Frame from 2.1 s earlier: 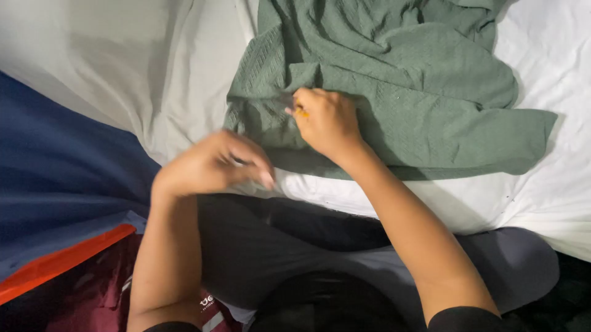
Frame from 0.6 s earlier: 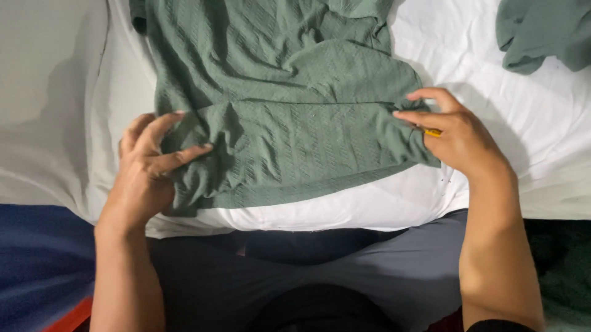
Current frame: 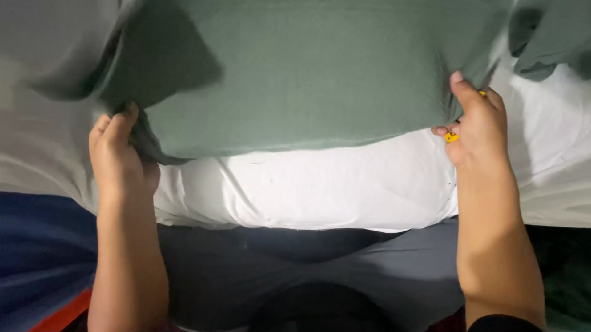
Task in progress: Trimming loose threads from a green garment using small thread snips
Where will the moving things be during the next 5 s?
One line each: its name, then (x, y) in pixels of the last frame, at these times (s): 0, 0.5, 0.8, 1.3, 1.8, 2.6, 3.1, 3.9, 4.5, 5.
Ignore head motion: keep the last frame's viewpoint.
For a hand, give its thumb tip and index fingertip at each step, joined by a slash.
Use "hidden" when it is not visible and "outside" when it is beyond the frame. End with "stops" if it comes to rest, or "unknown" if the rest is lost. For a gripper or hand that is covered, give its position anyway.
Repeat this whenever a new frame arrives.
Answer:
green textured garment: (295, 78) (293, 94) (290, 96) (300, 100) (298, 102) (309, 96) (288, 94) (324, 100) (304, 96) (298, 98)
yellow-handled thread snips: (464, 118) (465, 125) (438, 115) (441, 99) (442, 106) (238, 81) (303, 144) (513, 74) (478, 80) (314, 139)
left hand: (131, 107)/(125, 132) (134, 116)/(110, 146) (147, 119)/(128, 107) (191, 82)/(195, 84) (203, 95)/(192, 87) (182, 100)/(183, 103) (318, 256)/(314, 250) (167, 87)/(168, 84) (177, 96)/(167, 81) (274, 144)/(275, 108)
right hand: (456, 73)/(462, 87) (436, 131)/(436, 122) (421, 120)/(441, 100) (429, 94)/(440, 81) (424, 92)/(426, 87) (238, 83)/(237, 82) (295, 136)/(285, 137) (492, 66)/(504, 72) (466, 78)/(488, 67) (315, 128)/(301, 121)

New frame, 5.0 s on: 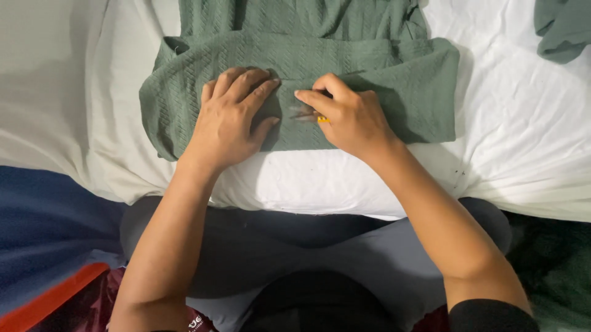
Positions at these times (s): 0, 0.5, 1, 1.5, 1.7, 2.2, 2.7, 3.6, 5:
green textured garment: (300, 72) (301, 70) (303, 65) (306, 67) (308, 118) (306, 108) (307, 99) (300, 94) (289, 67)
yellow-handled thread snips: (316, 117) (385, 92) (450, 69) (512, 132) (525, 108) (446, 86) (389, 143) (357, 130) (353, 114)
left hand: (274, 121)/(275, 82) (274, 118)/(274, 80) (196, 77)/(166, 49) (141, 144)/(142, 142) (166, 135)/(188, 134) (177, 71)/(169, 71) (274, 182)/(274, 148) (180, 16)/(181, 23) (230, 78)/(222, 25)
right hand: (317, 106)/(303, 97) (329, 153)/(329, 164) (418, 77)/(460, 48) (484, 149)/(479, 130) (483, 107)/(474, 113) (423, 80)/(425, 87) (378, 163)/(379, 134) (358, 126)/(352, 127) (367, 114)/(349, 98)

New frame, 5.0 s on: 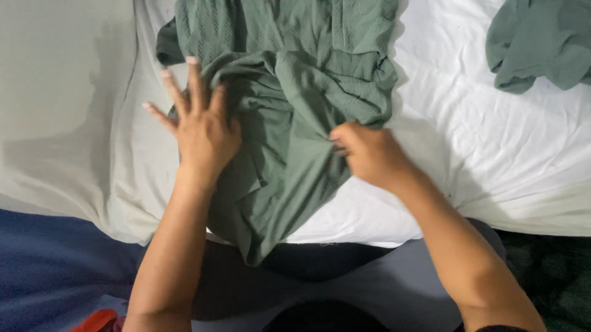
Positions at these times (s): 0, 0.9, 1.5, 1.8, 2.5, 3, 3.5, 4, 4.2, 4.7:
green textured garment: (282, 115) (306, 115) (296, 102) (300, 107) (294, 156) (301, 132) (300, 130) (298, 130) (290, 140) (303, 136)
yellow-handled thread snips: (340, 150) (437, 143) (348, 138) (354, 127) (373, 169) (410, 116) (352, 158) (329, 163) (385, 134) (378, 131)
left hand: (233, 128)/(226, 87) (236, 186)/(236, 182) (285, 135)/(285, 130) (268, 116)/(267, 106) (226, 99)/(221, 95) (278, 126)/(284, 106) (276, 113)/(274, 110) (288, 140)/(284, 147) (242, 101)/(245, 111) (290, 125)/(282, 130)
right hand: (352, 149)/(334, 137) (414, 127)/(417, 111) (339, 130)/(337, 123) (342, 132)/(366, 81) (343, 199)/(348, 138) (403, 107)/(395, 115) (338, 140)/(342, 124) (298, 161)/(316, 136) (352, 135)/(347, 127) (348, 116)/(345, 105)

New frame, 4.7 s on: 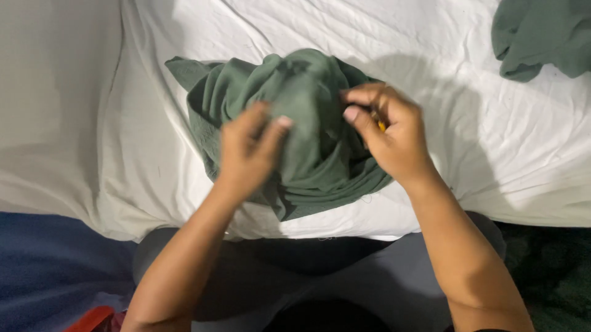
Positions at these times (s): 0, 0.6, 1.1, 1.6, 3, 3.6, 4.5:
green textured garment: (300, 129) (288, 121) (299, 122) (299, 119) (310, 124) (294, 119) (301, 123)
yellow-handled thread snips: (380, 123) (441, 91) (368, 132) (349, 163) (400, 126) (361, 134) (398, 131)
left hand: (287, 118)/(278, 122) (106, 75)/(108, 79) (302, 159)/(285, 158) (268, 123)/(250, 124) (295, 125)/(299, 128) (341, 182)/(339, 182) (310, 145)/(284, 92)
right hand: (348, 108)/(345, 95) (426, 90)/(427, 93) (351, 126)/(366, 145) (336, 173)/(348, 178) (376, 116)/(373, 123) (328, 143)/(334, 130) (372, 129)/(362, 125)

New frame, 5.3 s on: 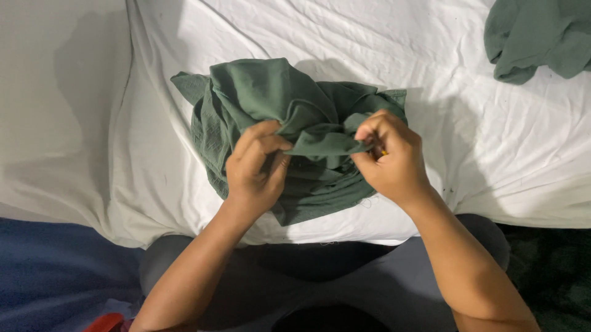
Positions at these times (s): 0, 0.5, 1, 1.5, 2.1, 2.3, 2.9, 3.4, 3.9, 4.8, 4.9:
green textured garment: (297, 134) (302, 133) (299, 135) (314, 124) (309, 129) (308, 126) (311, 126) (308, 129) (321, 132) (319, 110) (320, 101)
yellow-handled thread snips: (380, 150) (394, 155) (364, 137) (496, 46) (334, 127) (364, 114) (470, 62) (327, 131) (426, 77) (325, 151) (325, 141)
left hand: (288, 144)/(289, 146) (293, 147)/(292, 120) (286, 115)/(268, 131) (263, 104)/(236, 79) (222, 93)/(226, 99) (158, 81)/(174, 88) (233, 137)/(225, 98) (252, 129)/(256, 129) (238, 118)/(244, 102) (271, 120)/(269, 125) (291, 136)/(291, 138)
right hand: (352, 143)/(356, 138) (387, 130)/(390, 152) (326, 155)/(342, 141) (457, 22)/(487, 21) (327, 134)/(324, 106) (355, 119)/(349, 102) (445, 61)/(445, 54) (325, 120)/(312, 113) (397, 66)/(408, 62) (310, 136)/(306, 135) (301, 139)/(307, 116)

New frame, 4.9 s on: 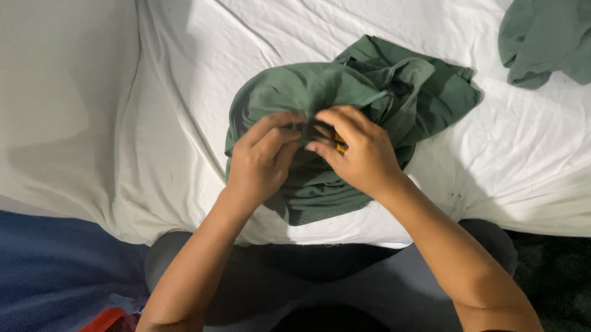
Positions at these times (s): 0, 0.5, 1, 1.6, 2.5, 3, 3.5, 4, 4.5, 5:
green textured garment: (332, 101) (345, 126) (339, 123) (336, 121) (330, 126) (334, 129) (338, 128) (302, 126) (311, 129) (309, 110)
yellow-handled thread snips: (336, 143) (389, 121) (384, 137) (323, 169) (378, 123) (398, 110) (378, 118) (426, 100) (427, 103) (420, 123)
left hand: (301, 137)/(302, 138) (315, 142)/(305, 116) (287, 126)/(289, 125) (242, 112)/(249, 116) (257, 119)/(247, 99) (241, 113)/(243, 109) (291, 157)/(294, 150) (155, 89)/(137, 81) (163, 84)/(138, 71) (241, 145)/(228, 120)
right hand: (311, 140)/(318, 117) (370, 111)/(363, 105) (346, 155)/(354, 125) (308, 160)/(303, 158) (351, 114)/(346, 113) (371, 96)/(372, 101) (345, 123)/(350, 116) (386, 103)/(390, 95) (407, 115)/(404, 108) (389, 140)/(389, 127)

